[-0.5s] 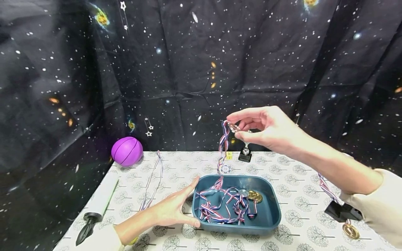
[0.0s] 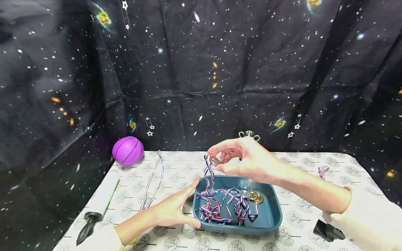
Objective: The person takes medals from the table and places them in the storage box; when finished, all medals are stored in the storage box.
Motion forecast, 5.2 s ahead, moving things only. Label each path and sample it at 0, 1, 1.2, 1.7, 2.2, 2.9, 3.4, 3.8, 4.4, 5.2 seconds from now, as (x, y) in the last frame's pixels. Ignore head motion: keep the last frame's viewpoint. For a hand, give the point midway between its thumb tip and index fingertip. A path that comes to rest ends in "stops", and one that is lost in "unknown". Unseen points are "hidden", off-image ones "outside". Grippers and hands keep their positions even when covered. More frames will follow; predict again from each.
silver medal with striped ribbon: (214, 161) (242, 202) (245, 199) (243, 194) stops
left hand: (198, 196) (199, 196) (199, 196) (199, 196) (199, 196) (198, 197) (176, 200) (157, 212) (148, 222) (142, 225)
right hand: (211, 160) (237, 201) (240, 196) (239, 190) (237, 189) (241, 183) (256, 188) (267, 201) stops

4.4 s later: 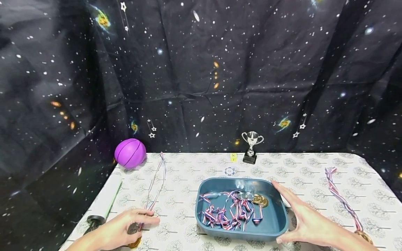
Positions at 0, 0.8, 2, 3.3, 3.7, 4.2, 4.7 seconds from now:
gold medal with striped ribbon: (134, 241) (137, 241) (151, 242) (151, 140) (156, 115) (164, 93) (175, 92)
left hand: (150, 225) (143, 229) (150, 233) (153, 144) (158, 124) (168, 104) (180, 103)

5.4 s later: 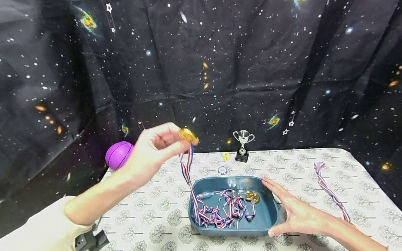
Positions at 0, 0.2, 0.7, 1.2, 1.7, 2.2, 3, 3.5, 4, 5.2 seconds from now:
gold medal with striped ribbon: (188, 136) (204, 166) (231, 186) (232, 187) (231, 193) (229, 194) stops
left hand: (188, 144) (200, 168) (225, 189) (227, 189) (224, 192) (222, 195) (203, 182) (189, 190) (189, 200) (194, 202)
right hand: (259, 202) (259, 202) (259, 202) (259, 202) (258, 202) (258, 201) (274, 203) (308, 210) unknown

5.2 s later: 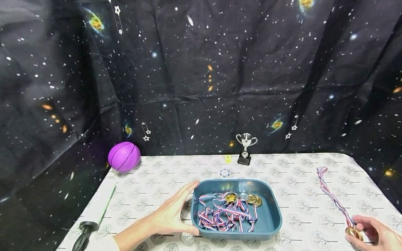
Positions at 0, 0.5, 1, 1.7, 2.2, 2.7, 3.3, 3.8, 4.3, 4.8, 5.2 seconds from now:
bronze medal with striped ribbon: (354, 234) (358, 233) (343, 206) (322, 165) (287, 150) (254, 139) (220, 141) (218, 178) (215, 188) (229, 204) (241, 207)

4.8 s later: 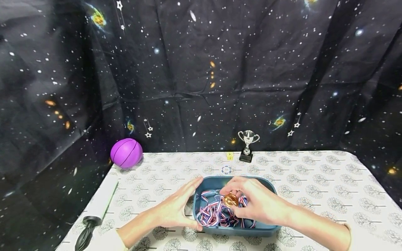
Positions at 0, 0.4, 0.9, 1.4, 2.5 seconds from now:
bronze medal with striped ribbon: (231, 201) (242, 204) (240, 199) (231, 195) (226, 194)
right hand: (222, 199) (234, 202) (232, 195) (225, 191) (229, 184)

